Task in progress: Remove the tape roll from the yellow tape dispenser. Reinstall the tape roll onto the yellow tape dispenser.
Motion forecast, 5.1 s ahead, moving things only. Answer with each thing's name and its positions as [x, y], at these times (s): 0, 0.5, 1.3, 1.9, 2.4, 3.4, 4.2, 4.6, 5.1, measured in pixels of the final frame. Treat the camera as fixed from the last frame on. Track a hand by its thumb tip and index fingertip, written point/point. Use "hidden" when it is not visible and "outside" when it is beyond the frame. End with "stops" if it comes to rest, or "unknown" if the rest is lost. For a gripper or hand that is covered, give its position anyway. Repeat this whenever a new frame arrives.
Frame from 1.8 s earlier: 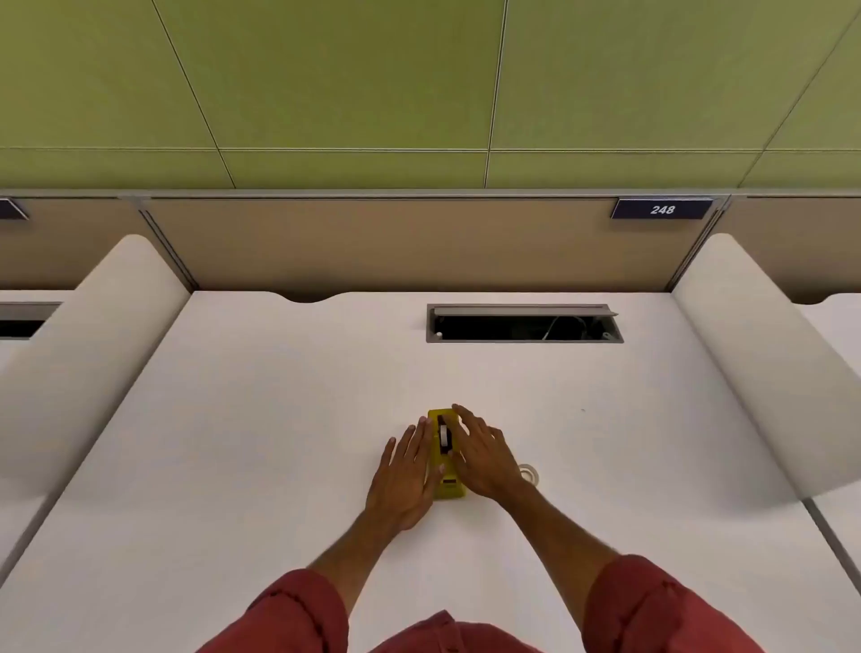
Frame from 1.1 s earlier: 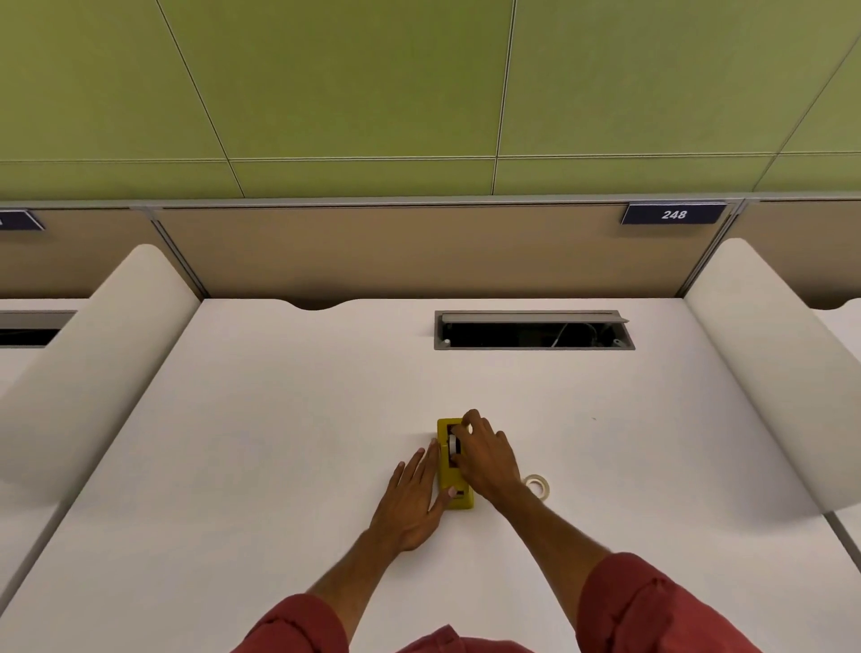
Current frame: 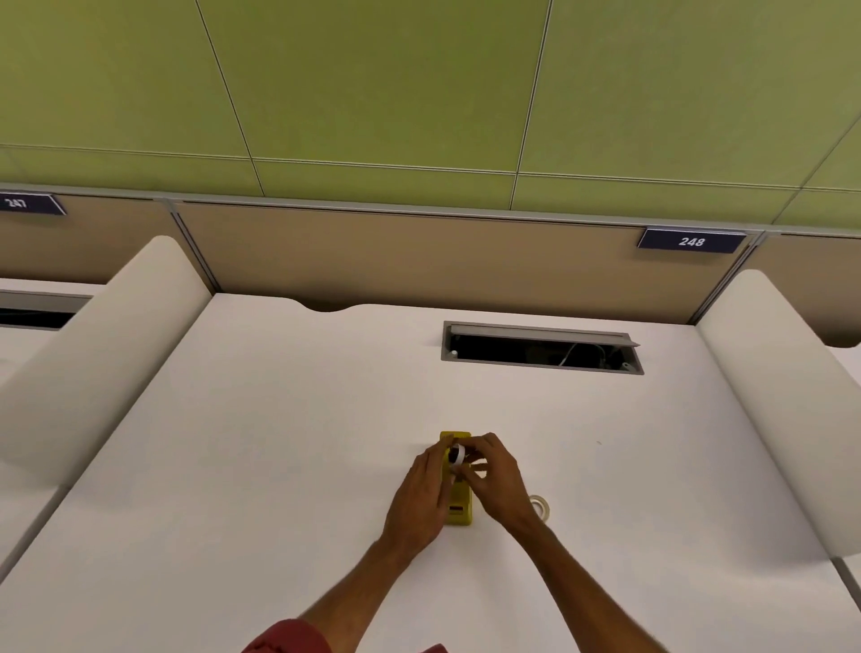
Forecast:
small white tape roll: [459, 455] [457, 463] [437, 467] [383, 470] stops
black tape spindle: [453, 455] [450, 463] [453, 470] [456, 468] [461, 471] [466, 475] [466, 470] [464, 467] [462, 461]
clear yellowish tape roll: [537, 508] [537, 508] [537, 508] [537, 508] [537, 508] [537, 508] [536, 506] [525, 492] [474, 463]
left hand: [448, 472]/[444, 440] [453, 474]/[450, 453] [441, 477]/[435, 453] [389, 478]/[381, 457] [383, 480]/[381, 456] [464, 483]/[466, 464] [461, 479]/[468, 462] [459, 475]/[466, 457] [456, 467]/[459, 451]
right hand: [460, 466]/[460, 448] [457, 475]/[454, 451] [460, 479]/[454, 463] [466, 482]/[456, 465] [468, 482]/[460, 466] [473, 482]/[474, 469] [531, 520]/[538, 492] [516, 499]/[526, 480] [470, 471]/[474, 445]

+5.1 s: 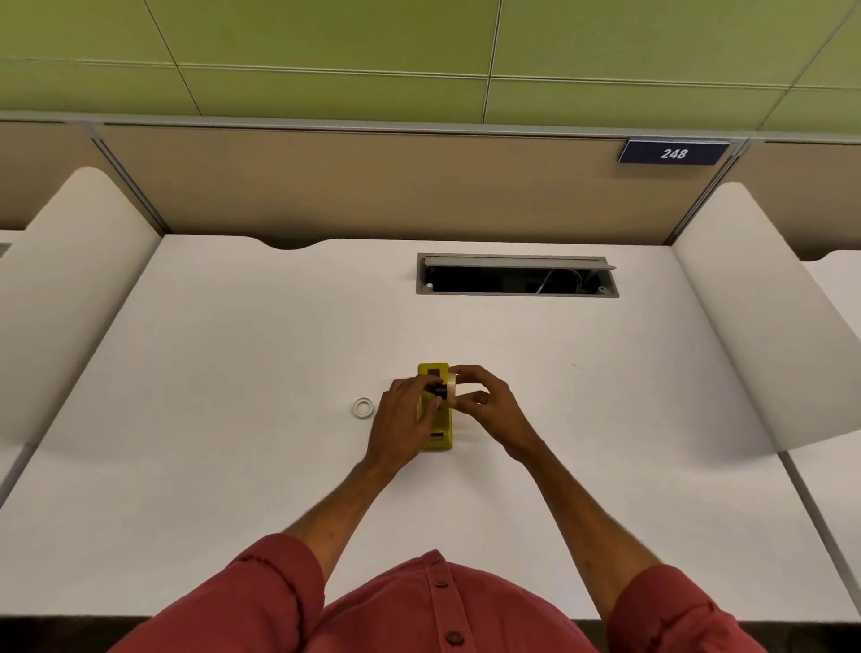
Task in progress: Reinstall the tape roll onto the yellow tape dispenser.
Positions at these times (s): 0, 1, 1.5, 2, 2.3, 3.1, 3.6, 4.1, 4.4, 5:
clear yellowish tape roll: [452, 390] [448, 393] [449, 395] [445, 396] [441, 393] [436, 380] [438, 384] [436, 390] stops
left hand: [435, 396]/[437, 381] [436, 393]/[439, 381] [435, 395]/[440, 386] [430, 400]/[432, 383] [429, 395]/[430, 378] [425, 384]/[425, 369] stops

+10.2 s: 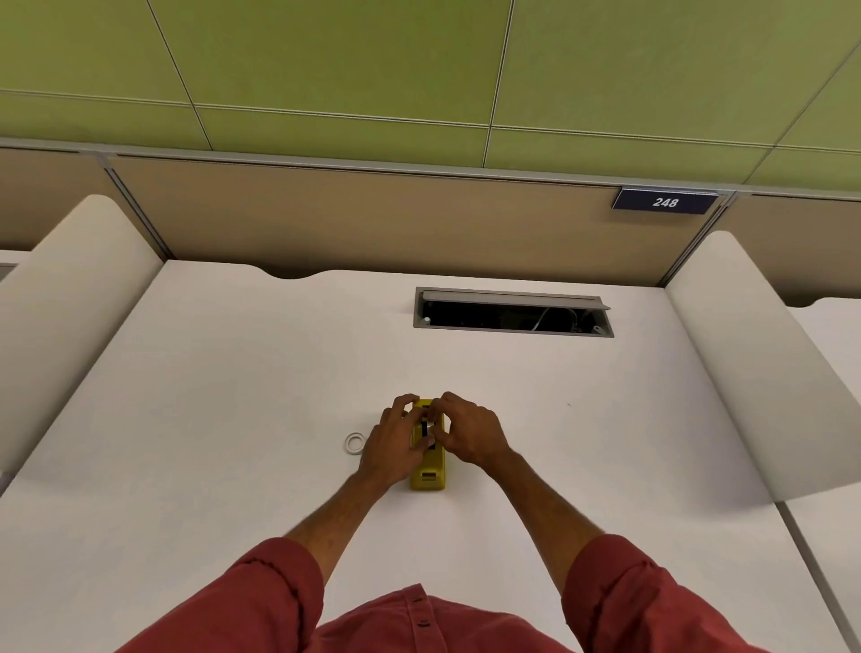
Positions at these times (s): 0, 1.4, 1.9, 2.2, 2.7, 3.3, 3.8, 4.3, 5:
left hand: [434, 434]/[428, 410] [436, 436]/[427, 406] [439, 468]/[416, 401] [442, 486]/[415, 400] [437, 487]/[410, 402] [399, 422]/[406, 396] [410, 412]/[419, 402] [413, 422]/[418, 414] [427, 432]/[430, 418]
right hand: [434, 423]/[432, 413] [436, 427]/[430, 412] [430, 438]/[431, 411] [429, 433]/[431, 411] [431, 426]/[434, 410] [430, 426]/[429, 404] [439, 424]/[433, 394] [455, 426]/[442, 397] [444, 423]/[445, 406]

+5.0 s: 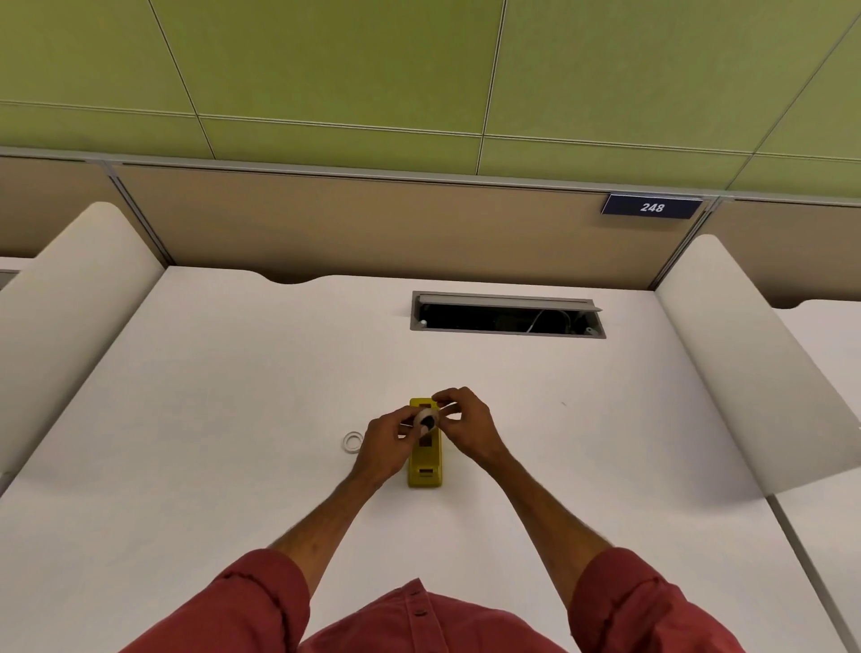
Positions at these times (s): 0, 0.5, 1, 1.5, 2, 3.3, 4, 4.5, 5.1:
right hand: [441, 418]/[441, 402] [420, 417]/[435, 413] [432, 424]/[436, 406] [432, 429]/[434, 410] [434, 427]/[434, 407] [428, 434]/[427, 407] [432, 425]/[428, 409] stops

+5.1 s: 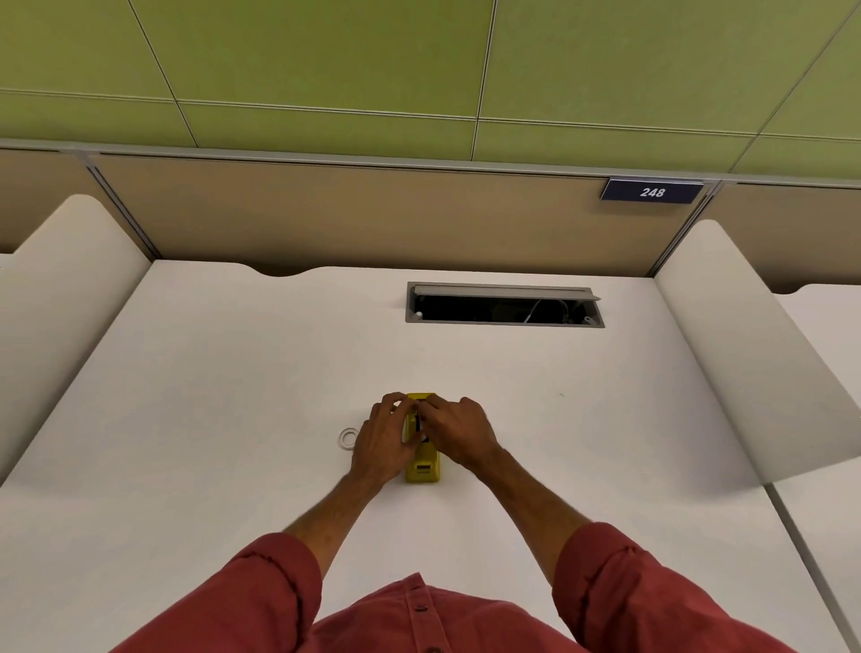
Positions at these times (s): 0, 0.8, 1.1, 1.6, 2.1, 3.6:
left hand: [426, 429]/[416, 401] [415, 428]/[416, 402] [416, 428]/[417, 404] [419, 431]/[419, 405] [406, 450]/[415, 400] [419, 479]/[406, 411]
right hand: [430, 416]/[423, 405] [430, 406]/[432, 407] [433, 423]/[425, 445] [420, 427]/[422, 439] [424, 437]/[425, 437] [430, 495]/[427, 500]

